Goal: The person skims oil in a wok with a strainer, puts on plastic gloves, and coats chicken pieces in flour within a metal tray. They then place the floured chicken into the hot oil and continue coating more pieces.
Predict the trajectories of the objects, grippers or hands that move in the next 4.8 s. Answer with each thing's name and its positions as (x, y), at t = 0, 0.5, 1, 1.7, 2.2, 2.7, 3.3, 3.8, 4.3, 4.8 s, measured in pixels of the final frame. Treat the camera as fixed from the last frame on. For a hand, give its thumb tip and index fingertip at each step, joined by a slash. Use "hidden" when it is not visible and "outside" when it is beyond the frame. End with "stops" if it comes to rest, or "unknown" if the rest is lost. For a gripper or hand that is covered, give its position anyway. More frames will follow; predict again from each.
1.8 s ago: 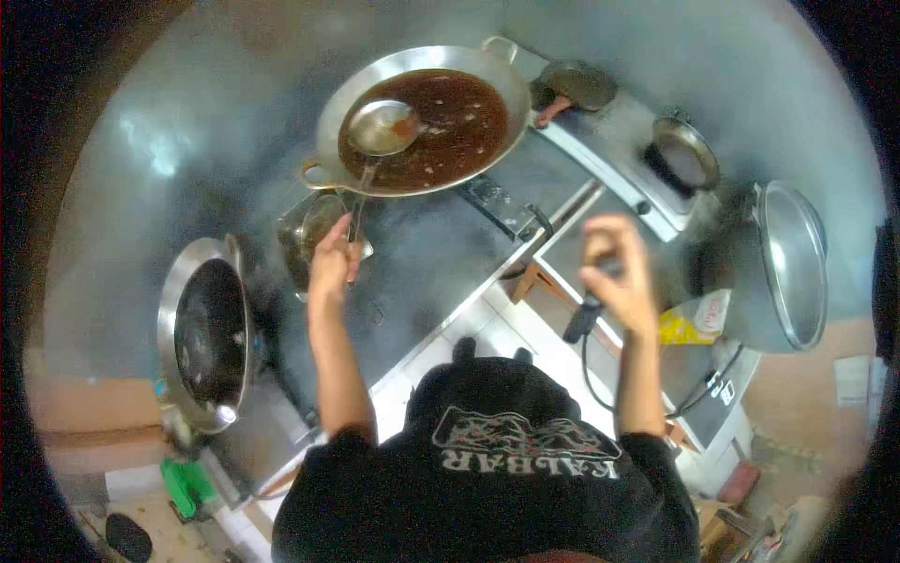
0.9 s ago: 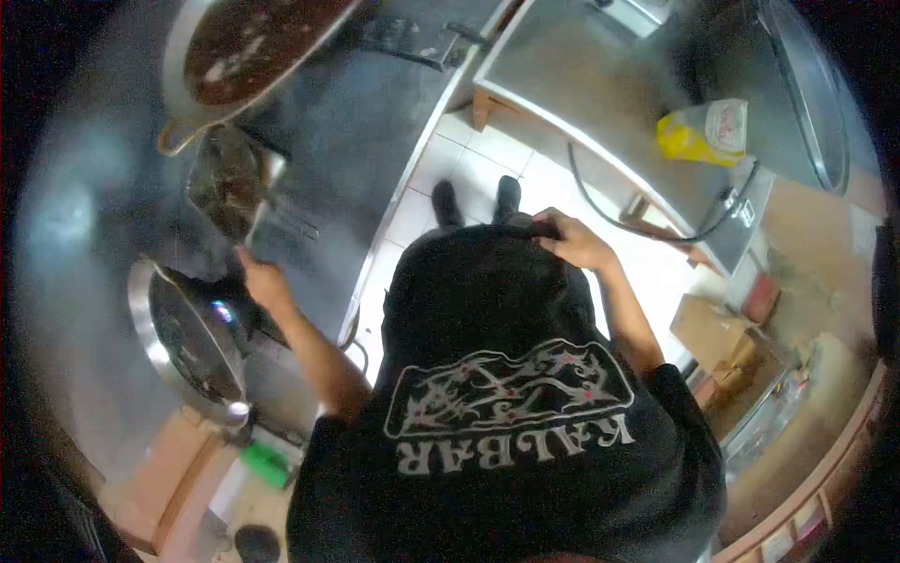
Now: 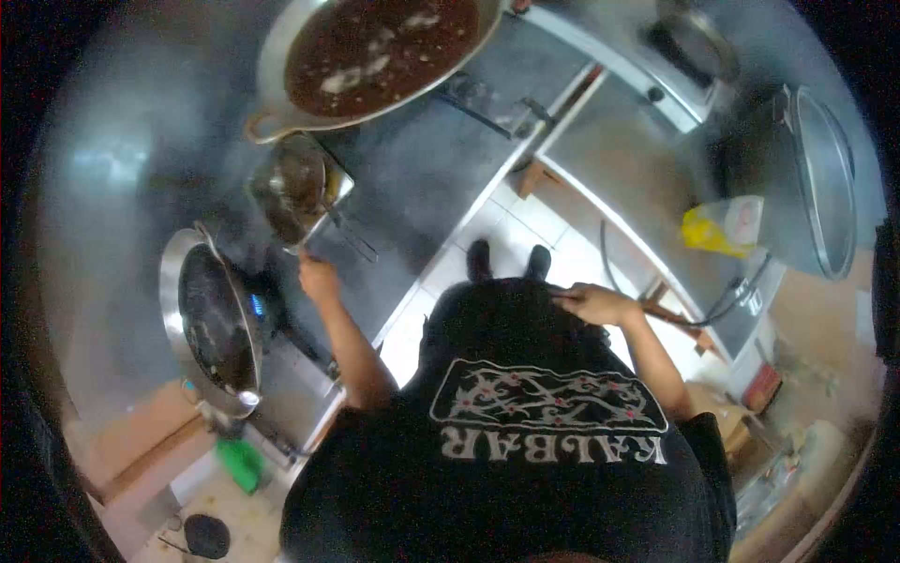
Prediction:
long-handled metal skimmer strainer: (285, 201) (299, 187) (311, 182) (318, 179) (315, 178) (329, 177) (336, 174) (333, 160) (311, 156) (322, 38)
left hand: (317, 260)/(302, 244) (340, 249)/(325, 233) (345, 239)/(330, 224) (349, 234)/(335, 218) (349, 231)/(333, 215) (355, 235)/(340, 221) (354, 237)/(344, 218) (351, 233)/(335, 218) (342, 230)/(327, 216) (300, 122)/(292, 103)
right hand: (555, 304)/(556, 298) (575, 285)/(564, 284) (564, 265)/(555, 268) (560, 261)/(556, 261) (555, 260)/(554, 256) (564, 251)/(561, 251) (597, 282)/(590, 250) (589, 281)/(582, 257) (634, 237)/(615, 232) (602, 270)/(599, 265)

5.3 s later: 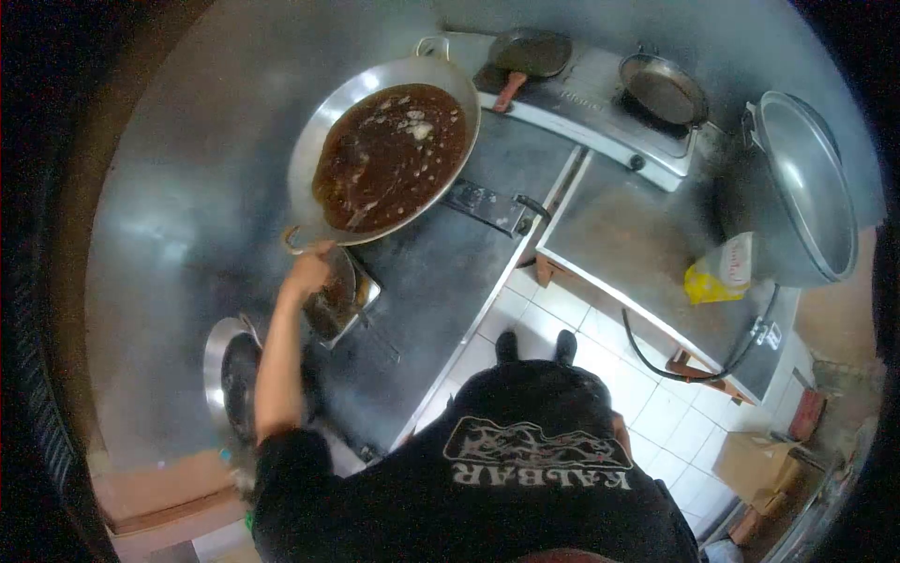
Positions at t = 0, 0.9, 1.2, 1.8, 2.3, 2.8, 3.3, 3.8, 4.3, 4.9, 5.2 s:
long-handled metal skimmer strainer: (368, 176) (426, 119) (346, 121) (234, 211) (313, 288) (257, 190) (327, 156) (402, 130) (426, 118) (336, 136) (330, 167)
left hand: (323, 261)/(330, 237) (371, 219)/(378, 199) (328, 225)/(328, 205) (274, 317)/(266, 302) (357, 361)/(336, 341) (281, 293)/(266, 271) (312, 219)/(313, 209) (377, 193)/(379, 173) (383, 207)/(391, 184) (316, 234)/(315, 214) (310, 250)/(310, 235)
right hand: (606, 415)/(602, 409) (618, 384)/(613, 382) (618, 388)/(613, 389) (628, 358)/(612, 364) (631, 363)/(619, 372) (628, 410)/(622, 414) (619, 449)/(614, 450) (584, 386)/(576, 369) (567, 379)/(553, 364) (593, 340)/(589, 339) (617, 390)/(611, 389)

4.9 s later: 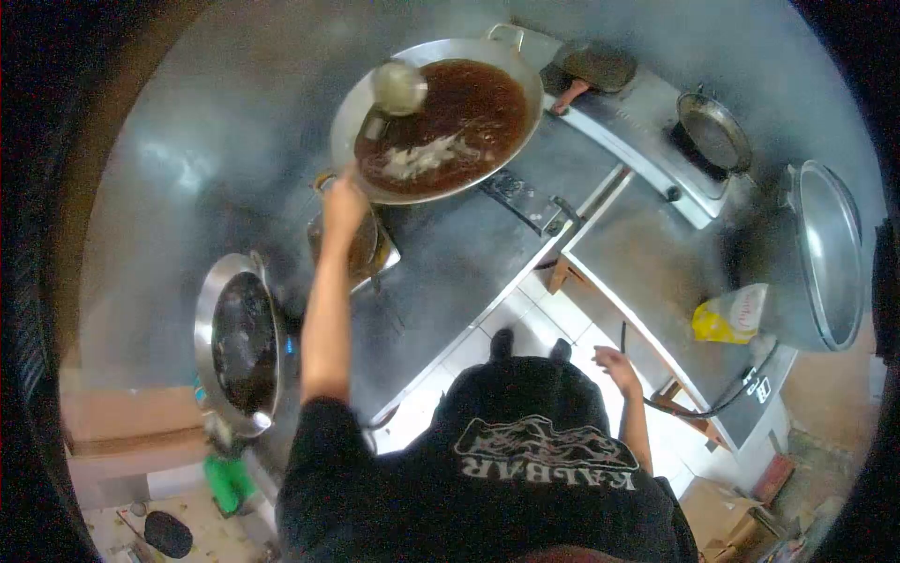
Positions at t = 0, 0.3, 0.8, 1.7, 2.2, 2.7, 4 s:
long-handled metal skimmer strainer: (398, 91) (377, 124) (471, 143) (469, 89) (389, 102) (473, 93) (434, 178)
left hand: (353, 185)/(356, 165) (341, 200)/(344, 186) (407, 199)/(419, 183) (406, 181)/(414, 165) (374, 161)/(369, 158) (430, 157)/(438, 138) (359, 230)/(372, 206)
right hand: (599, 354)/(595, 352) (606, 410)/(600, 408) stops

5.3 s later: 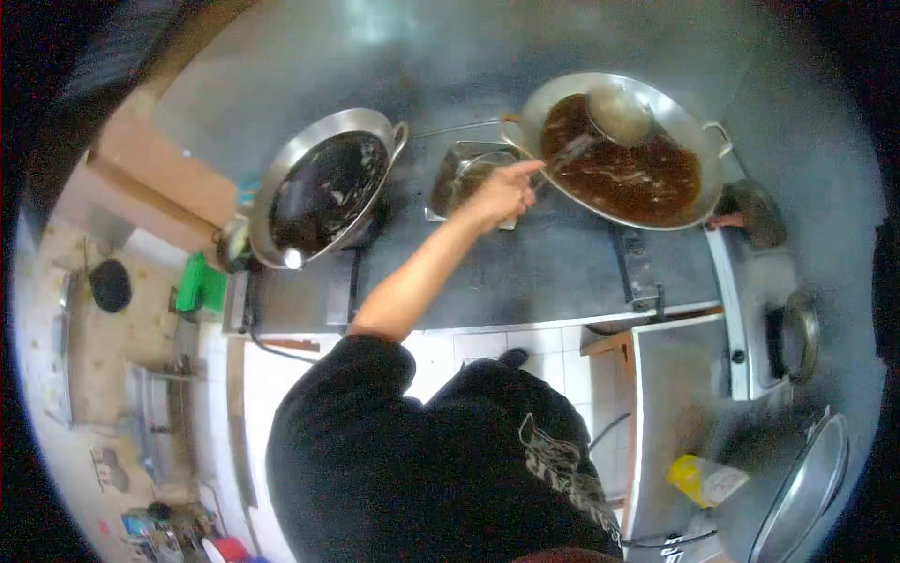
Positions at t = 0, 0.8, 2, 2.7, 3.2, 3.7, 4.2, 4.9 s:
long-handled metal skimmer strainer: (616, 118) (487, 179) (487, 179) (487, 179) (487, 179) hidden hidden hidden
left hand: (528, 180)/(540, 168) (451, 274)/(454, 253) (334, 465)/(339, 464) (386, 468)/(389, 464) (368, 444)/(372, 442) (392, 475)/(396, 475) outside/(430, 558) outside
right hand: (585, 444)/(581, 443) (597, 425)/(594, 423) (468, 266)/(466, 264) (495, 230)/(493, 227) (504, 209)/(493, 211) (386, 328)/(397, 329) (337, 419)/(342, 416) outside

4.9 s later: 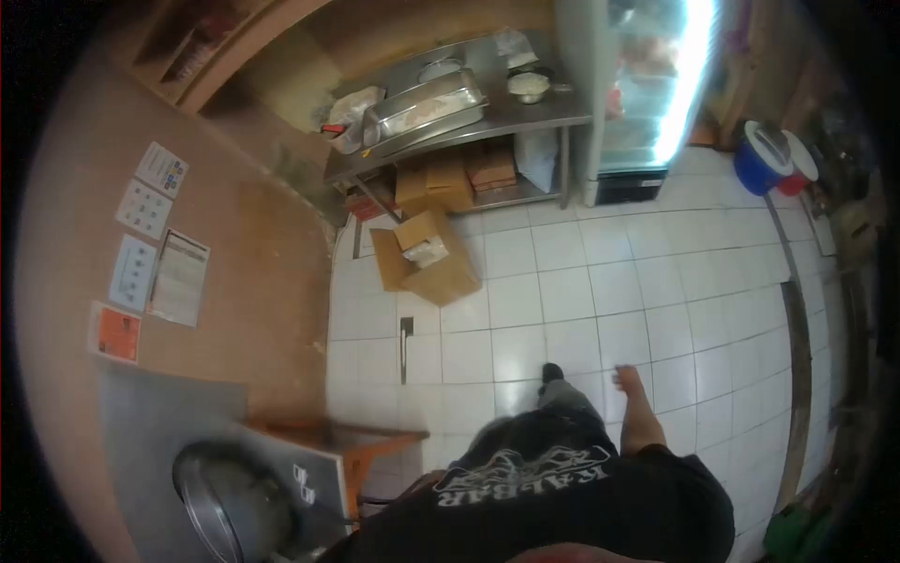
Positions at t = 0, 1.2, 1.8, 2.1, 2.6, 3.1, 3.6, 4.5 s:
clear plastic glove: hidden (356, 108) (356, 108) (355, 104) (354, 95) (355, 84) (414, 74) (418, 80)
left hand: (445, 463)/(448, 461) (368, 138)/(363, 144) (344, 103)/(339, 101) (360, 97)/(355, 98) (358, 88)/(357, 85) (358, 71)/(357, 71) (403, 55)/(406, 54) (416, 70)/(413, 68)
right hand: (612, 371)/(612, 373) (482, 98)/(485, 104) (484, 96)/(489, 99) (475, 83)/(481, 80) (465, 77)/(467, 74) (460, 70)/(462, 67) (430, 59)/(425, 62) (416, 69)/(420, 70)

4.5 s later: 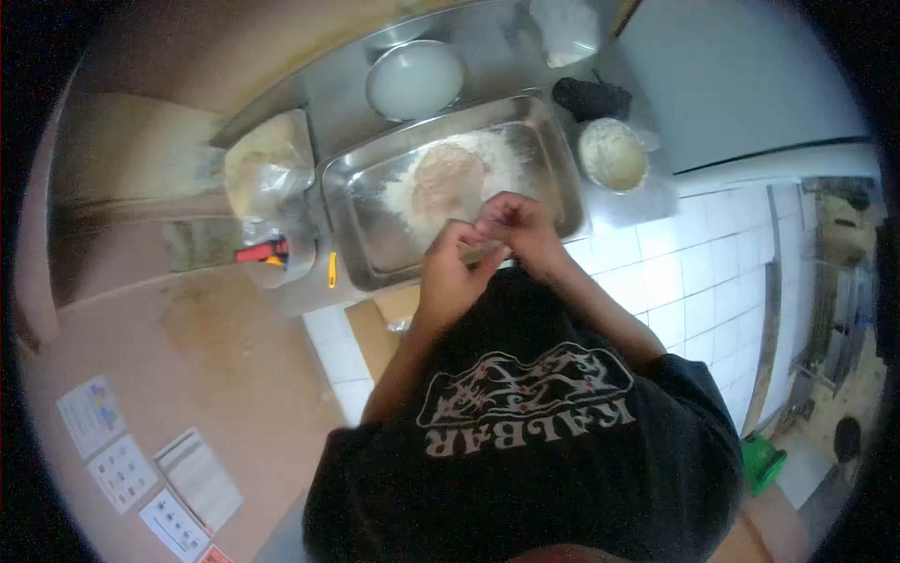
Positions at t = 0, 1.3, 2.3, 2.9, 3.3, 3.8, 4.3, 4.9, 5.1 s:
clear plastic glove: (471, 225) (446, 223) hidden hidden hidden hidden hidden hidden hidden
clear plastic glove: (274, 190) (274, 190) (274, 190) (299, 225) (414, 275) (445, 236) (500, 259) (622, 307) (677, 327)
left hand: (493, 248)/(479, 236) (413, 226)/(432, 219) (334, 207)/(318, 190) (278, 232)/(277, 216) (351, 252)/(377, 235) (335, 251)/(343, 245) (485, 261)/(480, 253) (633, 355)/(626, 347) (676, 378)/(673, 373)
right hand: (481, 228)/(485, 215) (447, 275)/(455, 264) (428, 317)/(421, 306) (478, 262)/(476, 246) (441, 242)/(426, 229) (499, 237)/(502, 239) (537, 255)/(555, 267) (650, 344)/(643, 328) (704, 358)/(699, 342)

